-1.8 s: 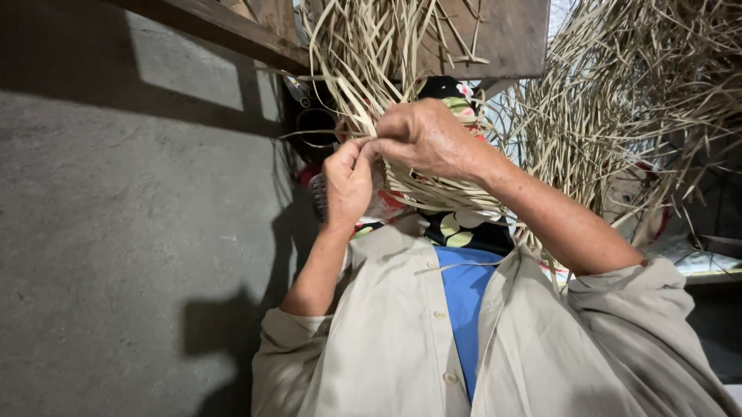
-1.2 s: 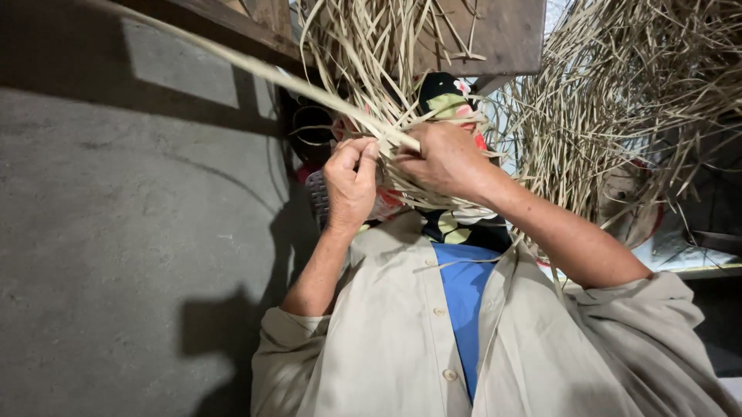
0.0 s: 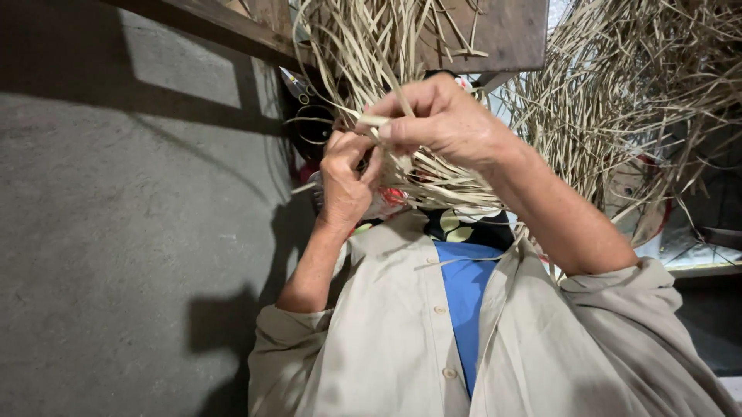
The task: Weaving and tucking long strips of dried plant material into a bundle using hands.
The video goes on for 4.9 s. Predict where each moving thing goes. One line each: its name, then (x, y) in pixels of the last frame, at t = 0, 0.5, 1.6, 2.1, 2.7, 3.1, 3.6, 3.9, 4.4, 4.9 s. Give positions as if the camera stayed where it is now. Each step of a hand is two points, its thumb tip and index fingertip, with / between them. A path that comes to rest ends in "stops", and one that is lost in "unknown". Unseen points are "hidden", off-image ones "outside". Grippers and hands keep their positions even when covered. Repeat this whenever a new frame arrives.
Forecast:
partly woven bundle of dried plant strips: (401, 166) (397, 161) (392, 168) (397, 170) (395, 165) (397, 172) (401, 168) (397, 164) (387, 154) (388, 160)
left hand: (379, 144)/(379, 149) (366, 146)/(364, 158) (372, 141)/(368, 149) (371, 142)/(369, 153) (368, 138)/(352, 165) (388, 141)/(388, 150) (379, 158)/(376, 154) (375, 145)/(383, 138) (378, 139)/(374, 152) (300, 96)/(306, 96)
right hand: (378, 136)/(402, 141) (384, 129)/(371, 137) (389, 156)/(390, 155) (389, 142)/(379, 144) (381, 130)/(396, 127) (398, 177)/(406, 166) (368, 134)/(374, 130) (371, 130)/(390, 96) (401, 177)/(405, 173) (404, 182)/(411, 182)

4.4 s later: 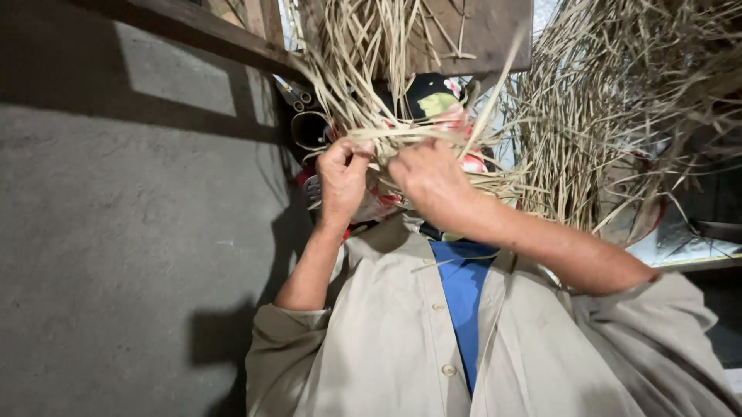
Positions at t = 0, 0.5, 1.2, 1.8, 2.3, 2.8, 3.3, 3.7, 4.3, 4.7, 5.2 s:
partly woven bundle of dried plant strips: (383, 156) (384, 163) (401, 157) (401, 136) (407, 136) (404, 147) (404, 159) (419, 153) (419, 153) (419, 153) (395, 173)
single long dried plant strip: hidden hidden hidden hidden (431, 38) (499, 21) (459, 106) (426, 176) (321, 131) (399, 169) (403, 167)
left hand: (373, 142)/(370, 154) (296, 102)/(302, 102) (365, 145)/(359, 154) (369, 142)/(364, 140) (370, 138)/(367, 143) (369, 142)/(366, 148) (356, 152)/(358, 170) (433, 203)/(418, 190) (141, 192)/(186, 179) (441, 156)/(441, 159) (330, 117)/(335, 113)
right hand: (397, 178)/(400, 175) (400, 183)/(407, 184) (420, 116)/(415, 119) (503, 0)/outside (423, 57)/(447, 61) (510, 42)/(518, 45) (697, 77)/(706, 70) (438, 187)/(424, 146) (531, 127)/(531, 127) (427, 242)/(450, 246) (611, 255)/(592, 250)

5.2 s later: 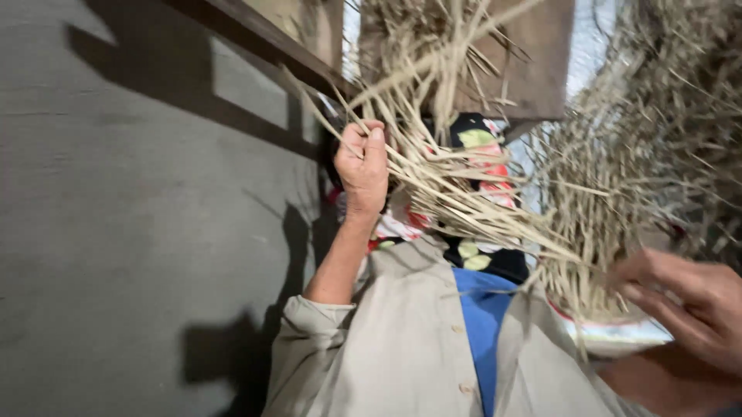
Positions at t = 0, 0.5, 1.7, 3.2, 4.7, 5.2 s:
single long dried plant strip: (435, 183) (373, 171) hidden hidden hidden hidden
left hand: (375, 132)/(379, 130) (336, 126)/(311, 108) (385, 178)/(386, 188) (396, 174)/(394, 180) (405, 169)/(409, 170) (403, 167)/(407, 172)
right hand: (628, 290)/(610, 286) (650, 283)/(623, 242) unknown

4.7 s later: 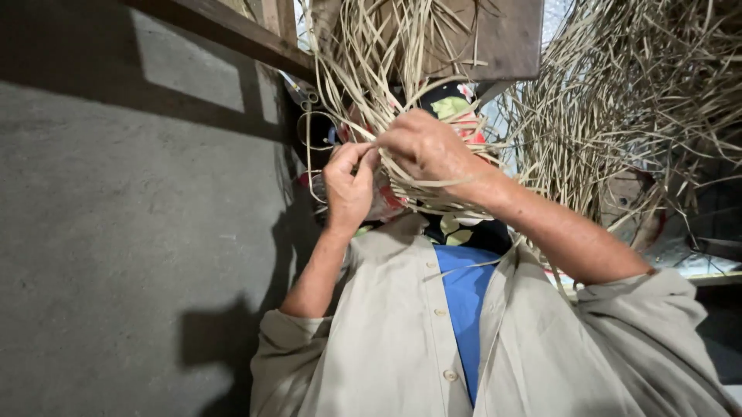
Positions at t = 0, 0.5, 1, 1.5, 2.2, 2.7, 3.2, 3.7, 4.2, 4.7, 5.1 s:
partly woven bundle of dried plant strips: (397, 168) (398, 172) (401, 166) (397, 157) (400, 153) (398, 146) (407, 138) (424, 126) (419, 152) (406, 159) (410, 158)
left hand: (374, 149)/(378, 149) (371, 147)/(376, 151) (370, 144)/(371, 154) (379, 145)/(373, 160) (319, 109)/(317, 113) (368, 132)/(366, 140) (372, 165)/(377, 184) (359, 136)/(397, 139) (361, 50)/(298, 7) (344, 124)/(334, 143) (371, 127)/(368, 137)
right hand: (383, 159)/(381, 157) (388, 154)/(384, 157) (384, 134)/(399, 140) (406, 166)/(410, 117) (424, 181)/(431, 179) (407, 194)/(419, 130) (437, 183)/(445, 94) (433, 184)/(449, 147) (421, 212)/(429, 174) (408, 198)/(415, 166) (412, 198)/(418, 168)

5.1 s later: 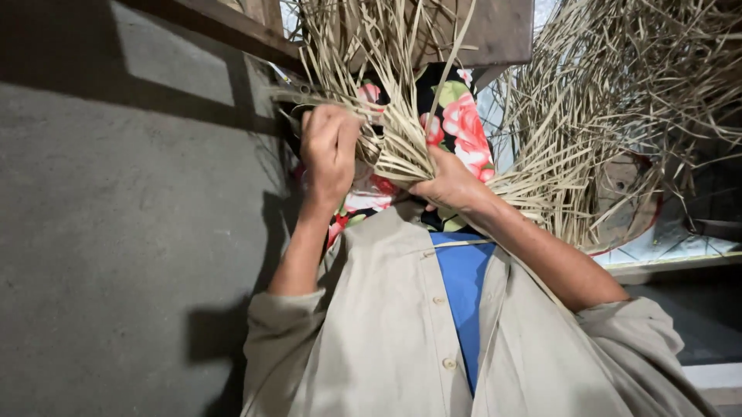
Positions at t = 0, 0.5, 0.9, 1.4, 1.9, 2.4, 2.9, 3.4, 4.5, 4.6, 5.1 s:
partly woven bundle of dried plant strips: (400, 148) (400, 149) (394, 147) (403, 147) (400, 151) (397, 151) (395, 143) (393, 139) (378, 136) stops
left hand: (358, 118)/(357, 129) (370, 168)/(375, 162) (374, 171)/(376, 161) (385, 165)/(388, 152) (380, 169)/(385, 158) (376, 176)/(374, 173) (377, 175)/(378, 172) (374, 174)/(372, 176) (372, 172)/(369, 162) (372, 171)/(365, 166) (364, 164)/(366, 173)
right hand: (404, 190)/(409, 159) (408, 193)/(428, 125) (388, 195)/(409, 165) (414, 186)/(422, 106) (412, 187)/(423, 110) (413, 187)/(424, 110) (398, 191)/(407, 185) (389, 168)/(374, 158) (378, 169)/(377, 163) (379, 167)/(376, 161) (369, 184)/(374, 179)

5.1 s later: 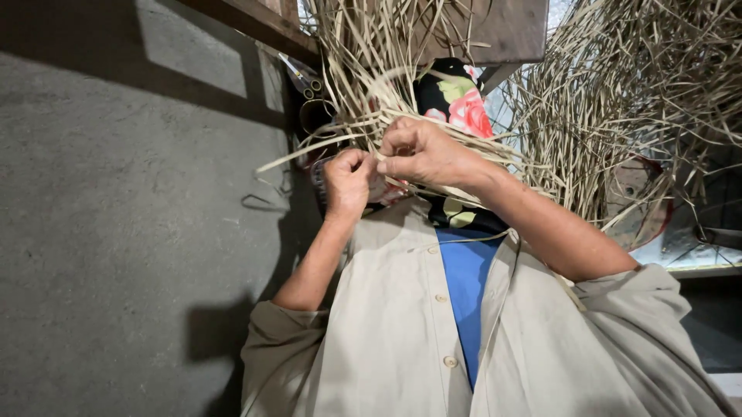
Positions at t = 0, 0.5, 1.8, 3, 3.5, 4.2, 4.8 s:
partly woven bundle of dried plant strips: (388, 123) (390, 134) (396, 140) (401, 134) (409, 145) (395, 127) (393, 128)
left hand: (373, 156)/(374, 165) (361, 155)/(363, 167) (374, 165)/(374, 162) (389, 170)/(384, 165) (381, 164)/(375, 162) (368, 163)/(375, 160) (368, 158)/(376, 153)
right hand: (378, 173)/(384, 168) (397, 165)/(396, 157) (399, 195)/(384, 189) (397, 177)/(403, 171) (517, 159)/(531, 163) (375, 155)/(378, 152) (378, 161)/(378, 160)

